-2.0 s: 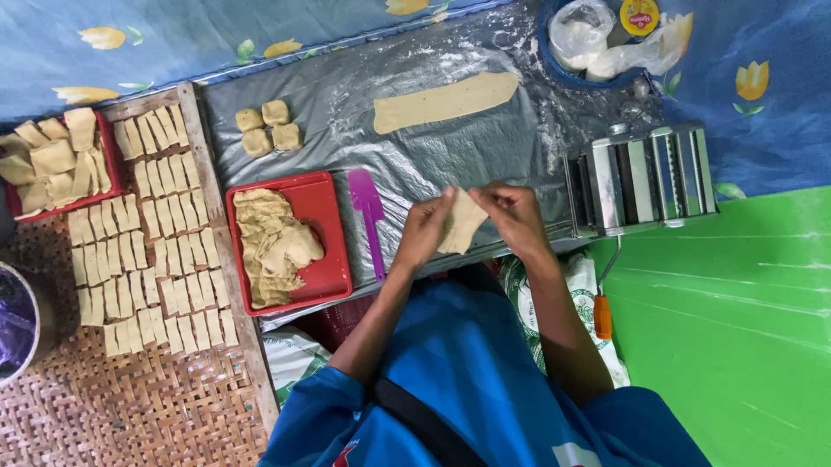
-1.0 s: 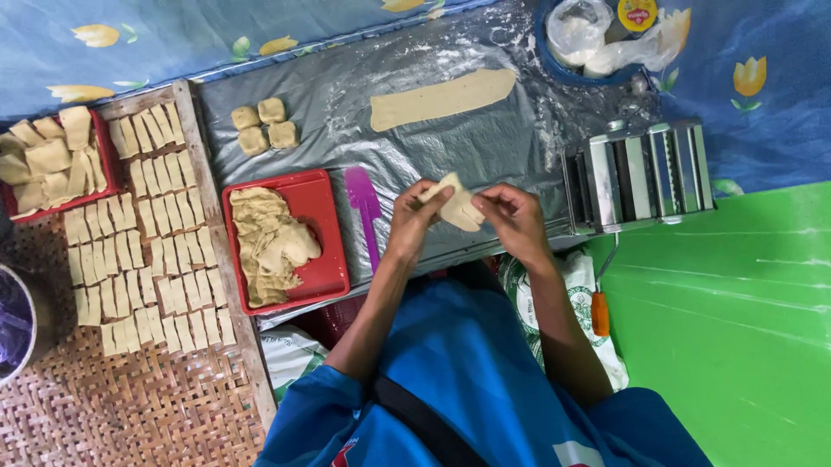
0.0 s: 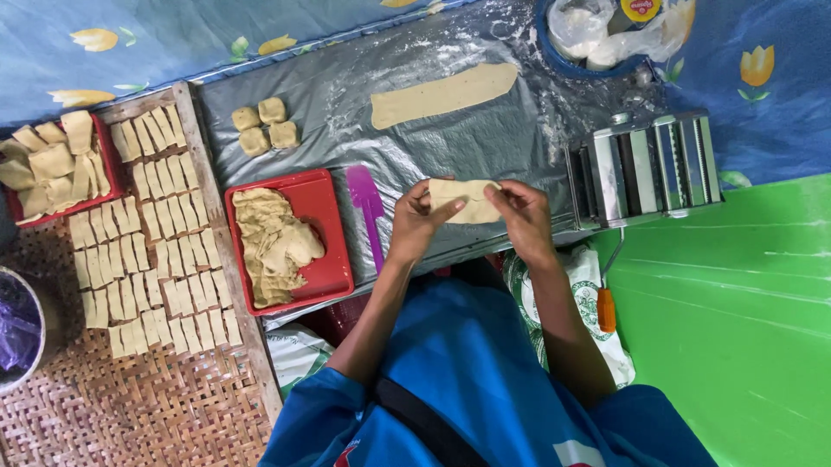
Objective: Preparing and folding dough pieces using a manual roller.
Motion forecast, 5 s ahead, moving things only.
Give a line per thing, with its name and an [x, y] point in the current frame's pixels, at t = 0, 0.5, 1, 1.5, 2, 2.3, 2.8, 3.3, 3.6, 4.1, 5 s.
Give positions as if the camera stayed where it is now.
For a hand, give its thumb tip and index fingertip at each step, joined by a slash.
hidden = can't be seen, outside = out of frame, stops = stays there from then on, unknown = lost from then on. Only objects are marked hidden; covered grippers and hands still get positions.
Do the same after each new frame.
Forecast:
pale dough piece: [465, 201] [476, 211] [526, 226] [628, 214] [682, 192] [666, 170] [665, 173] [636, 182] [645, 182] [639, 190] [645, 186]
orange-grip crank handle of the dough roller: [605, 309] [605, 309] [605, 309] [605, 309] [605, 309] [605, 309] [605, 309] [605, 309] [586, 306] [650, 295] [565, 279]
left hand: [466, 204]/[452, 177] [476, 216]/[464, 189] [536, 230]/[528, 201] [654, 215]/[679, 187] [704, 177]/[702, 160] [610, 195]/[606, 200] [649, 178]/[661, 149] [638, 189]/[642, 172] [656, 185]/[665, 171] [661, 188]/[658, 183] [586, 147]/[578, 156]
right hand: [487, 190]/[486, 190] [511, 204]/[506, 205] [564, 222]/[564, 223] [623, 238]/[630, 234] [677, 199]/[677, 217] [664, 180]/[664, 194] [664, 178]/[669, 185] [658, 228]/[692, 216] [599, 292]/[600, 302] [659, 277]/[665, 302] [568, 273]/[567, 285]

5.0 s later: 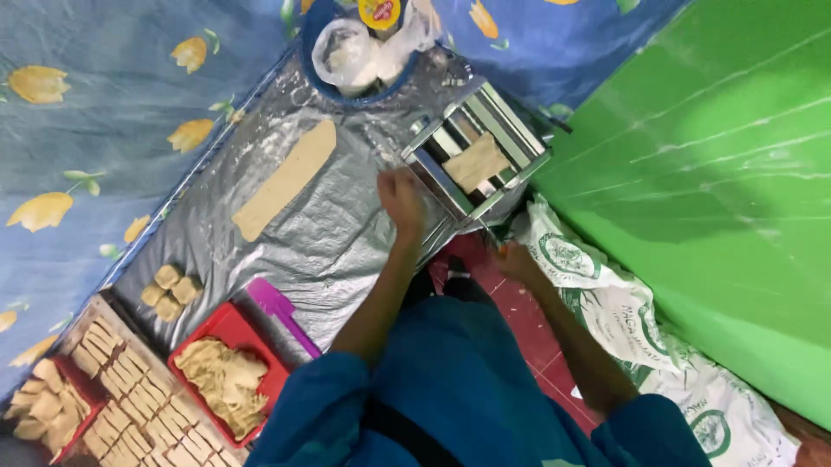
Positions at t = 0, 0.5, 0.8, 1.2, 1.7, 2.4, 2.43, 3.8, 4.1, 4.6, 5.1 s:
pale dough piece: [475, 163] [475, 163] [456, 183] [444, 197] [444, 191] [406, 212] [405, 212] [405, 213] [406, 214] [402, 214] [400, 221]
orange-grip crank handle of the dough roller: [505, 254] [480, 298] [534, 263] [509, 254] [460, 299] [552, 229] [545, 229] [526, 235] [485, 272] [568, 231] [546, 221]
left hand: [403, 167]/[405, 177] [424, 187]/[437, 182] [424, 213]/[414, 191] [400, 208]/[402, 207] [398, 205]/[404, 206] [386, 212]/[390, 214] [387, 214]/[390, 215] [382, 231]/[386, 227] [386, 233]/[390, 228] [379, 239]/[382, 234] [375, 255]/[377, 252]
right hand: [492, 256]/[503, 264] [463, 301]/[489, 314] [511, 265]/[535, 285] [497, 253]/[511, 271] [444, 301]/[465, 315] [537, 229]/[550, 244] [533, 227]/[546, 244] [518, 239]/[526, 250] [468, 275]/[491, 291] [549, 238]/[581, 259] [532, 214]/[543, 215]

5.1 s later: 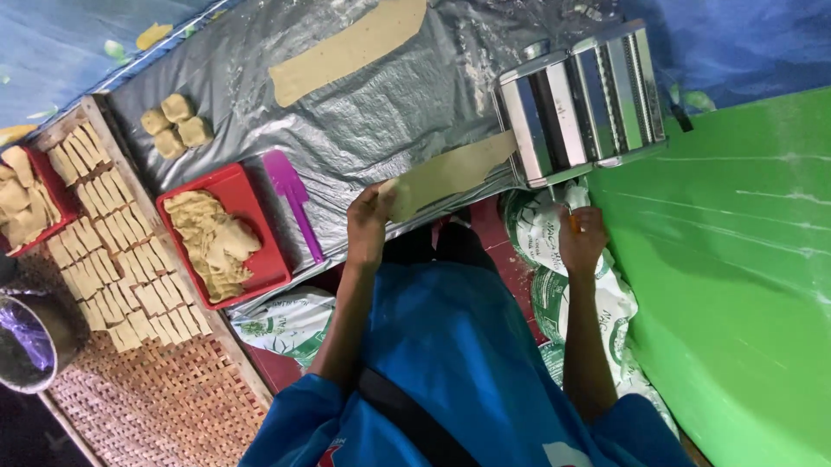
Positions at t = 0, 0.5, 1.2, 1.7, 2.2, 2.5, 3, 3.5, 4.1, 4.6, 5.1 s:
pale dough piece: [449, 175] [433, 182] [390, 209] [385, 199] [362, 208] [364, 206] [369, 205] [362, 209] [366, 208] [350, 206] [366, 206]
orange-grip crank handle of the dough roller: [575, 224] [565, 243] stops
left hand: [393, 190]/[395, 187] [370, 201]/[372, 193] [324, 226]/[329, 225] [341, 203]/[348, 203] [333, 211]/[343, 210] [332, 207]/[345, 207] [341, 210]/[346, 206] [333, 216]/[330, 209] [352, 216]/[346, 212] [359, 217]/[338, 195] [361, 206]/[353, 198]
right hand: [562, 208]/[572, 214] [446, 220]/[429, 225] [468, 183]/[460, 177] [416, 182]/[420, 174] [334, 226]/[327, 214] [330, 228]/[328, 215] [337, 227]/[333, 210] [385, 199]/[395, 185] [384, 204]/[388, 195] [351, 218]/[348, 209] [363, 209]/[373, 189]

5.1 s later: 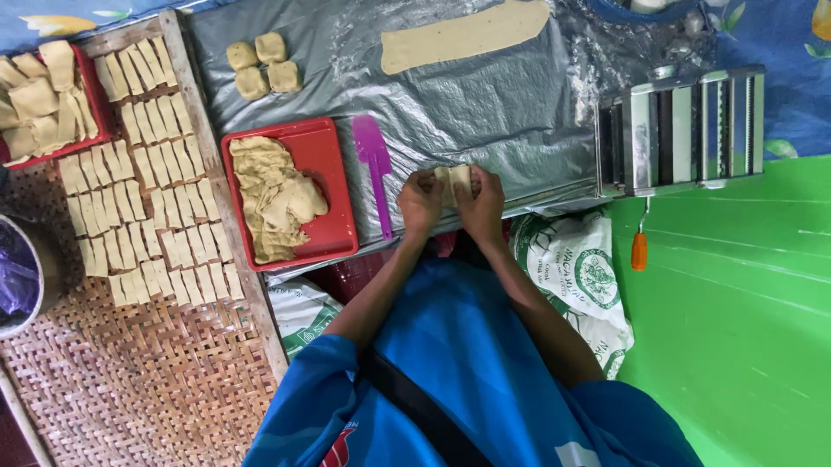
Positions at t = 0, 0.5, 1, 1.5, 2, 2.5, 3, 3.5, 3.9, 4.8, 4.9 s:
pale dough piece: [452, 184] [467, 182] [486, 182] [490, 167] [486, 175] [478, 183] [474, 180] [469, 157] [471, 159] [475, 160] [477, 162]
left hand: [442, 184]/[432, 175] [464, 176]/[458, 171] [473, 166]/[475, 171] [485, 168]/[477, 156] [493, 147]/[484, 165] [498, 140]/[472, 169] [482, 131]/[465, 167] [469, 155]/[458, 152] [443, 145]/[452, 135] [472, 159]/[467, 154] [469, 160]/[465, 160]
right hand: [454, 185]/[470, 167] [476, 174]/[483, 171] [483, 172]/[494, 157] [502, 157]/[507, 153] [514, 138]/[503, 178] [502, 147]/[490, 186] [496, 143]/[480, 172] [478, 151]/[478, 158] [480, 159]/[490, 151] [483, 173]/[488, 151] [485, 171]/[486, 153]

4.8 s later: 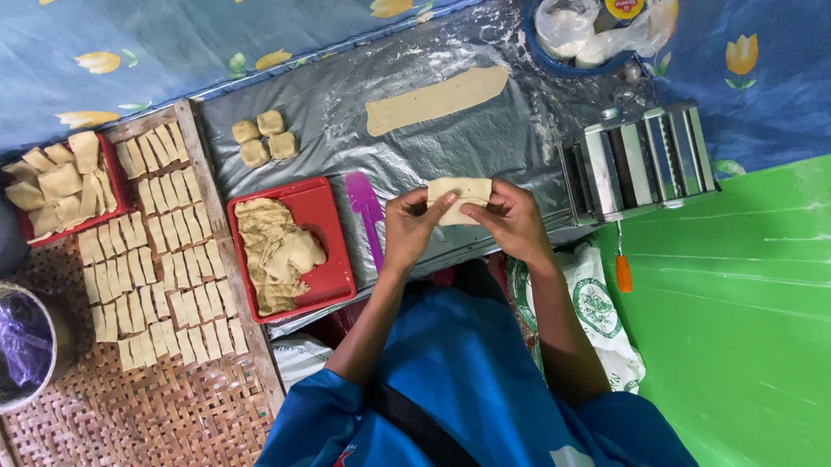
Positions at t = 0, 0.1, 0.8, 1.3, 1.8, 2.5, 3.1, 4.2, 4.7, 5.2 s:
pale dough piece: [458, 200] [461, 201] [460, 214] [457, 212] [460, 215] [457, 219] [459, 220] [472, 217] [478, 212] [472, 222]
left hand: [456, 199]/[450, 195] [453, 199]/[450, 200] [441, 202]/[448, 188] [452, 203]/[448, 188] [460, 213]/[453, 199] [461, 214]/[458, 205] [471, 223]/[466, 211] [466, 219]/[457, 193] [453, 206]/[458, 205] [450, 204]/[453, 217]
right hand: [467, 210]/[470, 192] [469, 209]/[468, 194] [478, 199]/[470, 186] [472, 196]/[467, 183] [474, 211]/[471, 198] [475, 204]/[465, 202] [472, 212]/[467, 204] [477, 211]/[480, 195] [484, 207]/[488, 192] [480, 219]/[483, 205]

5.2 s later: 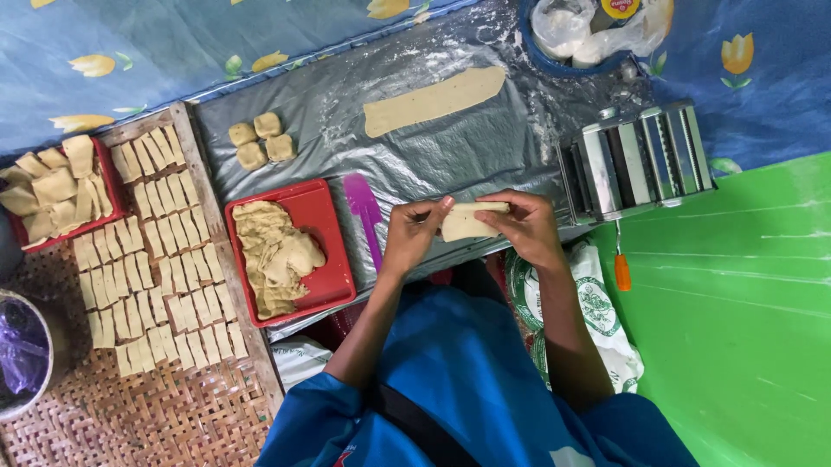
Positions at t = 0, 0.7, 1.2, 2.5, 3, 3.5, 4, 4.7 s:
pale dough piece: [471, 221] [473, 220] [470, 231] [643, 203] [659, 175] [663, 180] [672, 186] [664, 196]
left hand: [449, 203]/[452, 216] [450, 207]/[454, 214] [469, 222]/[465, 218] [659, 163]/[622, 198] [650, 182]/[637, 160] [632, 169]/[632, 164] [656, 151]/[662, 141] [649, 193]/[670, 188]
right hand: [480, 217]/[482, 203] [477, 214]/[480, 197] [482, 210]/[479, 206] [665, 168]/[661, 208] [678, 166]/[680, 175] [684, 172]/[692, 168] [680, 184]/[685, 176] [676, 210]/[703, 197]

